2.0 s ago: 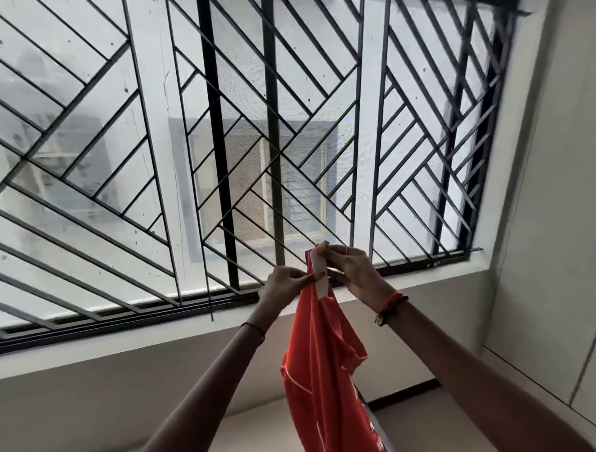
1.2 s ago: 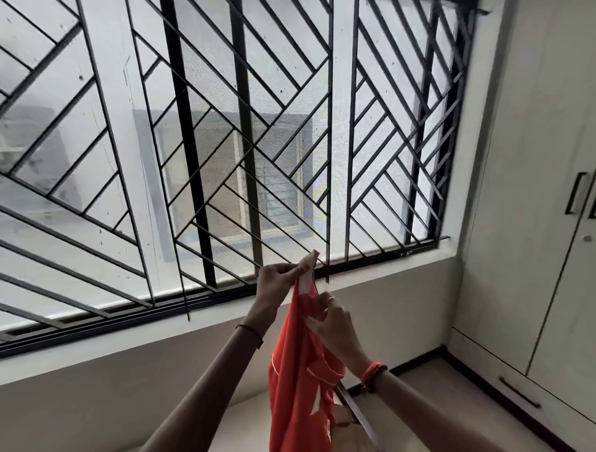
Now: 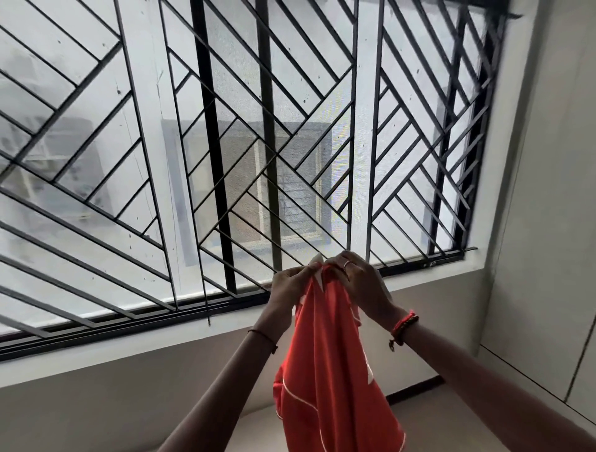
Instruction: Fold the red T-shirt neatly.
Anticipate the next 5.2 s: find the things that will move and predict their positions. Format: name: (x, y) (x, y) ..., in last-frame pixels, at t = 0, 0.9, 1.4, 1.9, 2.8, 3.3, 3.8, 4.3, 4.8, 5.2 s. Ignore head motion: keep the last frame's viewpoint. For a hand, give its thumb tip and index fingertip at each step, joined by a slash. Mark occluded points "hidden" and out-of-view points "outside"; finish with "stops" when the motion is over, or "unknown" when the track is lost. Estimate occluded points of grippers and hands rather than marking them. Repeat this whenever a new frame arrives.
red T-shirt with white trim: (333, 377) (329, 370) (327, 372) (333, 384) (363, 412) (371, 447) outside outside (373, 416) (369, 389)
left hand: (319, 265)/(322, 275) (321, 269)/(319, 265) (322, 259)/(320, 257) (327, 275)/(324, 272) (336, 289)/(341, 295) (344, 338)/(347, 336) (352, 322)/(356, 320) (371, 313)/(374, 313) (363, 289)/(356, 298) (358, 273)/(355, 283)
right hand: (329, 265)/(325, 265) (323, 256)/(316, 255) (326, 258)/(321, 255) (330, 268)/(324, 276) (348, 301)/(348, 303) (367, 321)/(357, 322) (386, 329)/(373, 332) (391, 324)/(387, 327) (381, 303)/(373, 298) (371, 284)/(359, 275)

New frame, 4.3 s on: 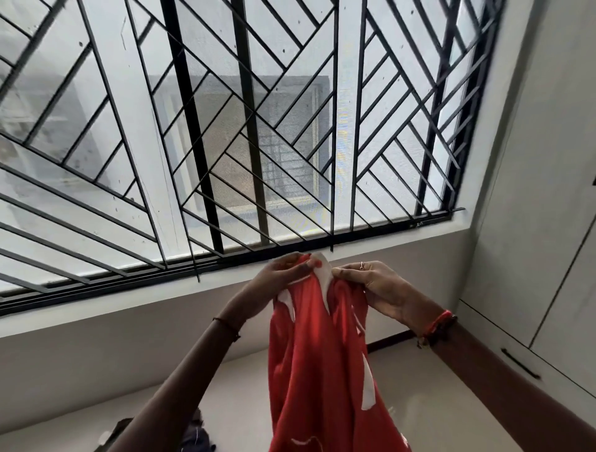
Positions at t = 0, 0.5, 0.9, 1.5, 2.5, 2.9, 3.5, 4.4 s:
red T-shirt with white trim: (324, 377) (307, 350) (306, 329) (295, 329) (286, 326) (283, 326) (294, 338) (303, 334)
left hand: (314, 265)/(320, 265) (306, 243)/(305, 253) (304, 229)/(305, 238) (295, 232)/(302, 234) (288, 232)/(288, 223) (285, 241)/(288, 225) (280, 237)/(277, 257) (275, 278)/(282, 307)
right hand: (332, 274)/(328, 277) (325, 256)/(315, 252) (313, 239)/(305, 230) (309, 233)/(301, 226) (302, 231)/(292, 222) (296, 236)/(294, 233) (307, 248)/(307, 242) (302, 239)/(296, 239)

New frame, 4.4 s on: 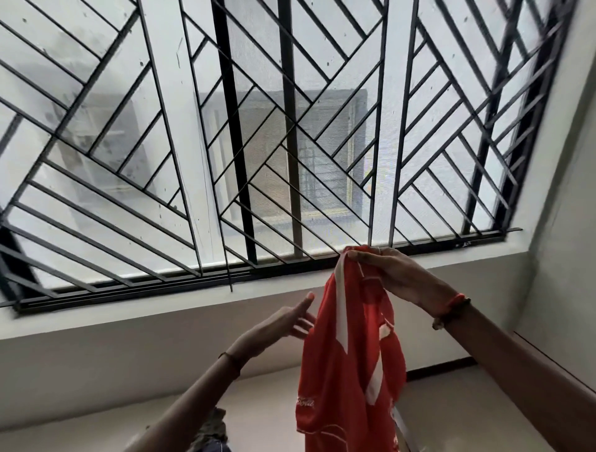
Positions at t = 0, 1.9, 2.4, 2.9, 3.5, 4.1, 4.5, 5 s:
red T-shirt with white trim: (350, 368) (339, 361) (327, 360) (332, 365) (343, 363) (337, 378) (361, 372) (354, 366)
left hand: (317, 298)/(323, 331) (327, 244)/(331, 249) (299, 236)/(300, 238) (293, 263)/(290, 263) (322, 270)/(318, 276) (339, 287)/(341, 280) (347, 270)/(337, 244) (360, 254)/(353, 252)
right hand: (351, 259)/(342, 258) (371, 289)/(353, 282) (385, 307)/(386, 290) (394, 261)/(389, 243) (355, 271)/(366, 261) (327, 268)/(335, 272) (351, 264)/(349, 263) (368, 249)/(364, 245)

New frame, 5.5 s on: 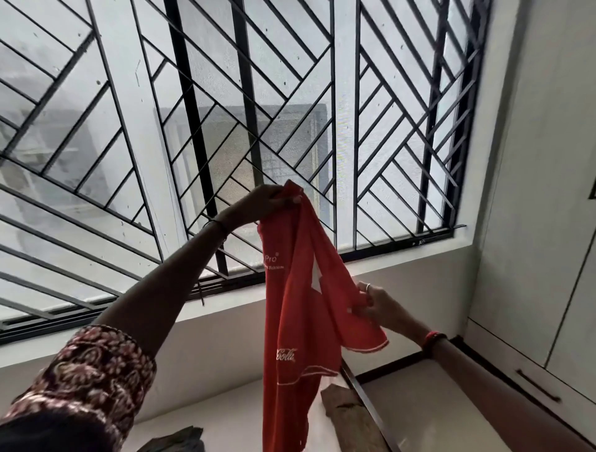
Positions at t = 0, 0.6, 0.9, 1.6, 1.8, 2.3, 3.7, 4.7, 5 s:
red T-shirt with white trim: (300, 326) (306, 294) (305, 304) (270, 327) (275, 330) (284, 353) (258, 337) outside outside
left hand: (302, 201)/(292, 208) (303, 173)/(292, 185) (303, 171)/(291, 181) (227, 240)/(212, 238) (218, 250)/(208, 247) (234, 266)/(237, 264) (218, 254)/(214, 259) outside outside
right hand: (349, 312)/(348, 298) (299, 335)/(326, 332) (321, 327)/(320, 310) (372, 294)/(368, 296) (366, 288)/(357, 278) (379, 284)/(372, 291) (317, 279)/(313, 273) outside outside

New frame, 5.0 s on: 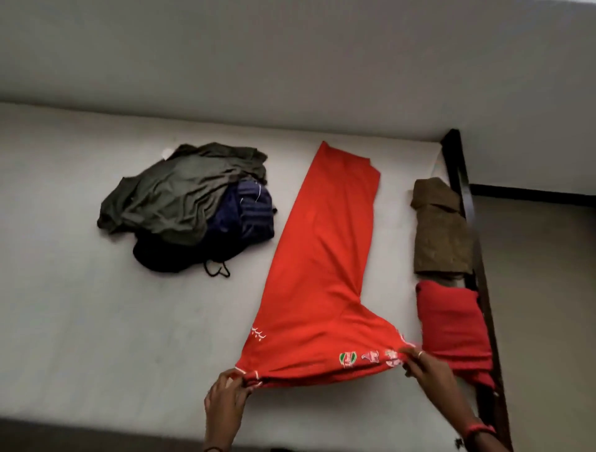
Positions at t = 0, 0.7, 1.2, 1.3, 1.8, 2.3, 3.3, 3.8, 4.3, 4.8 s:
red T-shirt with white trim: (321, 280) (312, 257) (314, 248) (312, 249) (310, 252) (311, 273) (319, 264) (320, 262) (321, 258) (319, 271)
left hand: (254, 391)/(251, 384) (248, 373)/(242, 396) (246, 387)/(245, 380) (242, 381)/(242, 378) (251, 380)/(253, 393) (271, 298)/(286, 315) (277, 326)/(274, 336) (263, 318)/(254, 306) (260, 341)/(282, 313) (269, 358)/(283, 330)
right hand: (410, 370)/(402, 358) (294, 238)/(294, 233) (283, 275)/(273, 262) (279, 329)/(269, 303) (268, 368)/(252, 332) (250, 388)/(248, 364) (294, 298)/(300, 289) (294, 297)/(321, 284) (302, 340)/(298, 315) (301, 375)/(305, 341)

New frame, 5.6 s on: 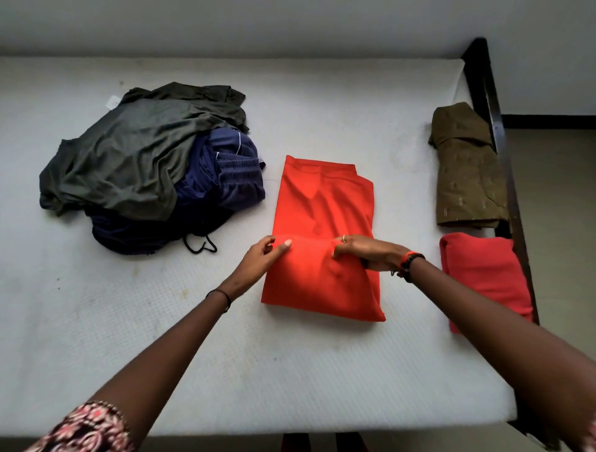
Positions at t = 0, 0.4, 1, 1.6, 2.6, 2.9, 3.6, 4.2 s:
red T-shirt with white trim: (324, 244) (323, 242) (324, 235) (324, 261) (332, 240) (328, 239) (364, 277) (526, 318)
left hand: (291, 242)/(290, 242) (289, 237)/(273, 230) (283, 286)/(300, 256) (281, 299)/(304, 275) (277, 215)/(267, 204) (306, 253)/(295, 256) (360, 258)/(356, 258) (524, 281)/(507, 286)
right hand: (331, 259)/(327, 257) (333, 243)/(331, 236) (340, 313)/(333, 264) (348, 312)/(330, 279) (319, 220)/(324, 199) (314, 217)/(326, 205) (375, 250)/(358, 266) (577, 310)/(519, 301)

